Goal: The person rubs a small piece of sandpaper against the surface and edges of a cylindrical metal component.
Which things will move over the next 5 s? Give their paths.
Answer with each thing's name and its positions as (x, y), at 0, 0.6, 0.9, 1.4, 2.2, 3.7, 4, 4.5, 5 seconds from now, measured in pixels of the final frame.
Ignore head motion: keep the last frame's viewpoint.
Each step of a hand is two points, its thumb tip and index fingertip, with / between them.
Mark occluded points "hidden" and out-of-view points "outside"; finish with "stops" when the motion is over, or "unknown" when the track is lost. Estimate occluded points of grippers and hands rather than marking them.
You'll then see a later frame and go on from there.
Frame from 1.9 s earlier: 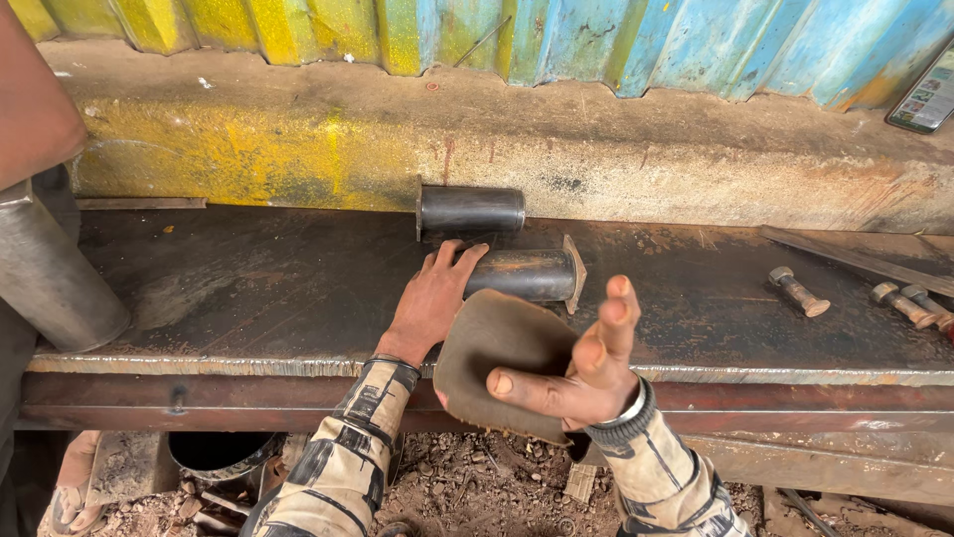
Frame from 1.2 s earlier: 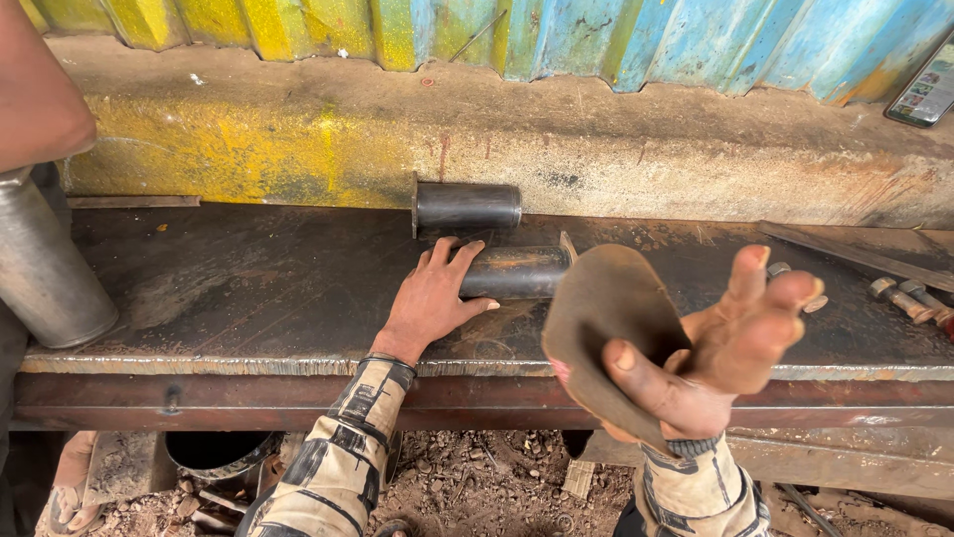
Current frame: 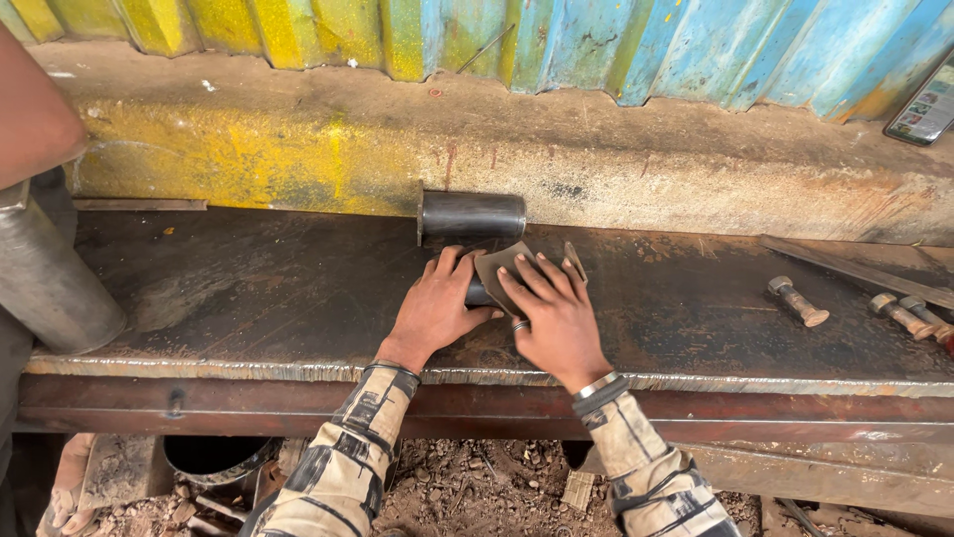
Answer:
piece of brown sandpaper: (510, 277) (547, 268) (505, 280) (503, 276) (534, 275) (509, 264) (498, 260) (476, 267) (486, 261)
flanged steel cylinder: (499, 283) (504, 281) (503, 281) (503, 294) (509, 284) (530, 285) stops
left hand: (496, 316)/(479, 250) (486, 315)/(475, 250) (484, 312)/(478, 251) (496, 270)/(476, 235) (543, 287)/(542, 260) (522, 278)/(491, 210) (512, 269)/(483, 203) (488, 277)/(462, 222) (492, 272)/(470, 263)
right hand: (518, 317)/(501, 272) (516, 312)/(551, 266) (488, 336)/(512, 272) (506, 315)/(516, 278) (571, 262)/(576, 246) stops

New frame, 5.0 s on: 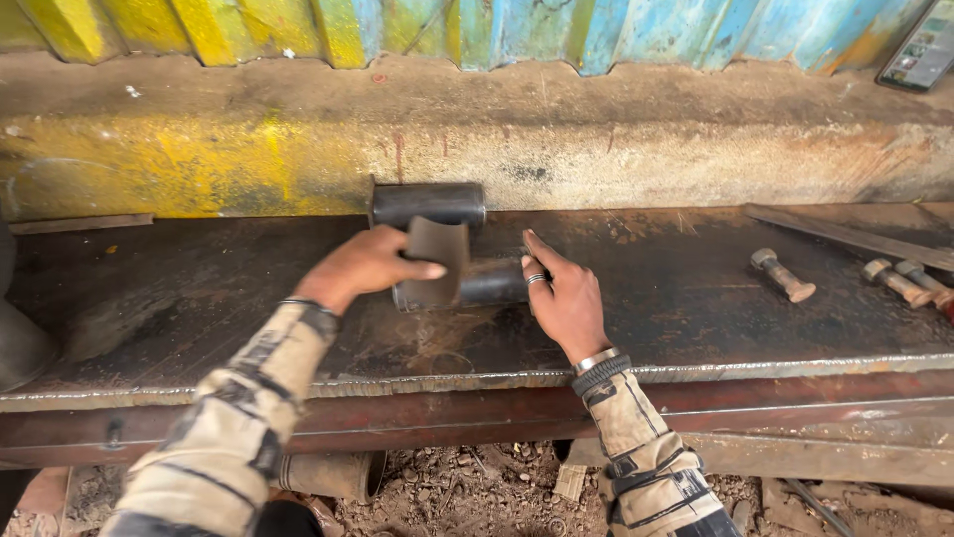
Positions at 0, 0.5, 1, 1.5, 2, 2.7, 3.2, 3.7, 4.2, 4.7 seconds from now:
piece of brown sandpaper: (435, 261) (439, 259) (464, 261) (469, 256) (489, 256) (444, 252) (481, 255) (494, 249) (493, 247) (448, 242)
left hand: (440, 274)/(421, 264) (445, 272)/(420, 264) (465, 277)/(441, 274) (470, 269)/(444, 262) (489, 269)/(469, 262) (450, 267)/(444, 243) (483, 269)/(465, 227) (497, 263)/(481, 251) (495, 261)/(471, 266) (446, 262)/(418, 262)

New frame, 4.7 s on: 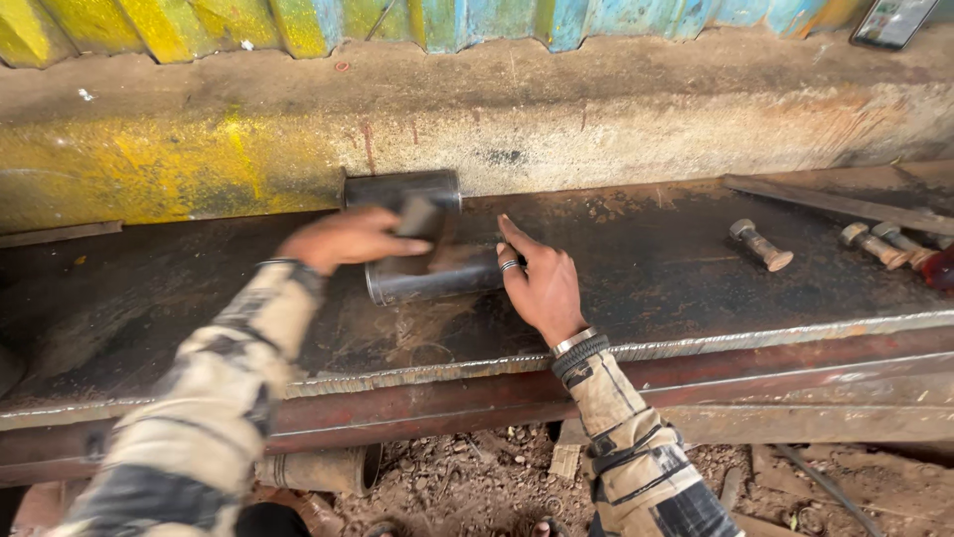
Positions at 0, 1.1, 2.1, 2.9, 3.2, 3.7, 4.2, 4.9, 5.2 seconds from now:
piece of brown sandpaper: (420, 231) (392, 235) (426, 233) (420, 256) (428, 248) (439, 242) (423, 252) stops
left hand: (419, 252)/(392, 254) (391, 250)/(364, 259) (433, 251)/(408, 256) (430, 272)/(386, 217) (432, 275)/(409, 238) (422, 277)/(408, 251) (389, 274)/(385, 241) (440, 301)/(406, 259) (402, 292)/(401, 251)
right hand: (502, 246)/(501, 213) (500, 252)/(498, 218) (504, 249)/(507, 215) (467, 305)/(426, 269) (471, 285)/(453, 254) (453, 289)/(437, 255) (458, 288)/(431, 262) (452, 301)/(432, 271) (456, 282)/(452, 252)

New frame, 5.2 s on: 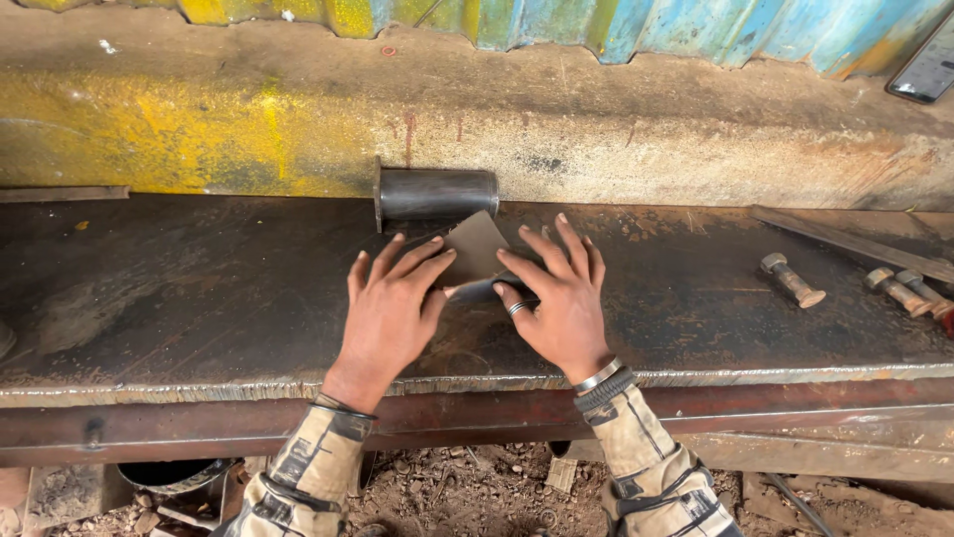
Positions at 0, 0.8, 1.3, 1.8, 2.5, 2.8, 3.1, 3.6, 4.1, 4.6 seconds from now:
piece of brown sandpaper: (473, 251) (464, 254) (493, 257) (538, 244) (504, 237) (520, 235) (465, 236) (502, 238) (444, 254) (452, 246)
flanged steel cylinder: (477, 286) (471, 284) (480, 279) (474, 276) (466, 276) (468, 274) (458, 272) (457, 270) (475, 272) (471, 273)
left hand: (445, 295)/(448, 252) (477, 315)/(441, 256) (447, 303)/(424, 223) (465, 312)/(435, 239) (480, 311)/(444, 240) (454, 311)/(398, 234) (448, 304)/(404, 242) (450, 306)/(409, 242) (441, 298)/(416, 211) (451, 314)/(440, 237)
right hand: (504, 291)/(504, 258) (497, 296)/(491, 273) (535, 272)/(536, 262) (557, 288)/(542, 270) (514, 305)/(502, 275) (516, 302)/(507, 263) (459, 297)/(454, 253) (447, 287)/(494, 250) (419, 331)/(439, 279) (449, 321)/(459, 272)

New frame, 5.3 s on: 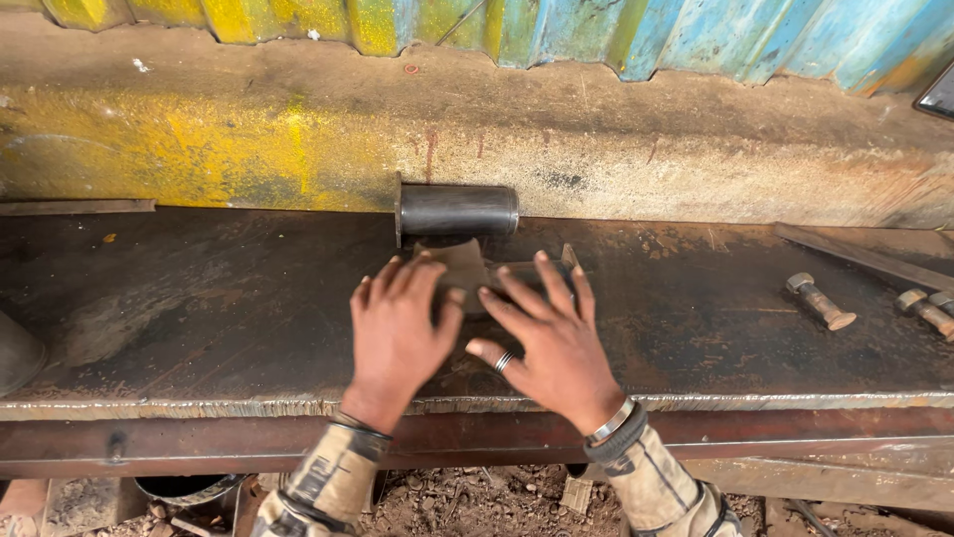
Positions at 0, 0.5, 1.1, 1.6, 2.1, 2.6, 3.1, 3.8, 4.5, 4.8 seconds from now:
piece of brown sandpaper: (455, 272) (466, 269) (423, 262) (512, 281) (493, 278) (480, 275) (516, 291) (641, 249) (596, 261) (601, 254)
left hand: (451, 295)/(438, 263) (466, 305)/(448, 260) (432, 285)/(420, 272) (507, 335)/(510, 288) (489, 323)/(492, 284) (476, 318)/(474, 273) (503, 344)/(518, 301) (475, 328)/(446, 255) stops
right hand: (472, 352)/(486, 296) (494, 336)/(507, 284) (547, 297)/(572, 271) (565, 298)/(583, 238) (535, 325)/(533, 288) (535, 333)/(515, 281) (557, 327)/(531, 294) (630, 286)/(612, 262) (596, 312)/(575, 282) (568, 292)/(586, 251)

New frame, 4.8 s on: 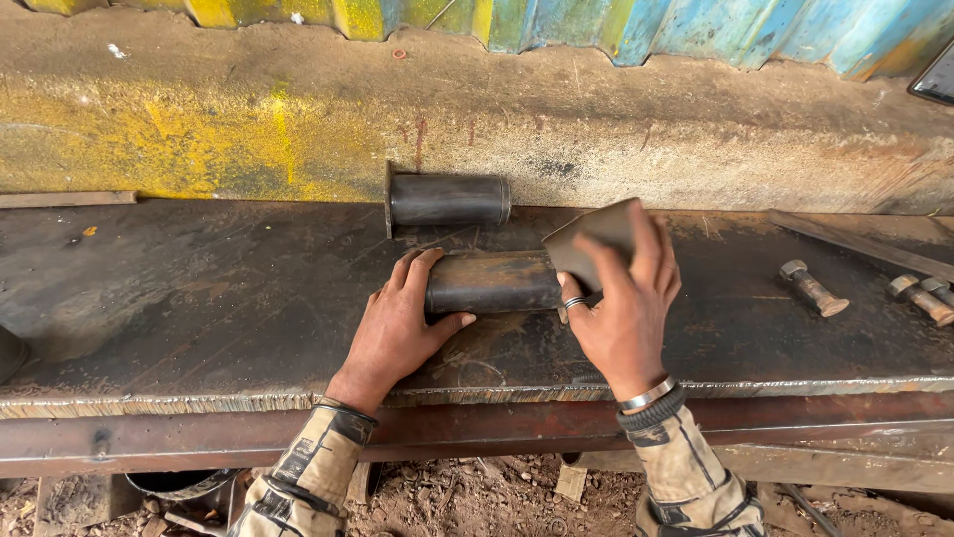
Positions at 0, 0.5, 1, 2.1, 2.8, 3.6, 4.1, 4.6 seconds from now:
piece of brown sandpaper: (596, 243) (585, 250) (587, 245) (591, 239) (583, 232) (587, 233) (610, 235) (549, 245)
left hand: (470, 318)/(434, 248) (470, 321)/(436, 250) (471, 320)/(435, 250) (472, 321)/(436, 252) (472, 320)/(435, 251) (482, 304)/(436, 249) (489, 319)/(437, 255) (482, 319)/(432, 253)
right hand: (563, 283)/(581, 241) (566, 277)/(641, 212) (565, 280)/(583, 226) (572, 277)/(588, 223) (574, 289)/(575, 239) (576, 289)/(577, 239) (580, 269)/(591, 238) (485, 329)/(515, 258)

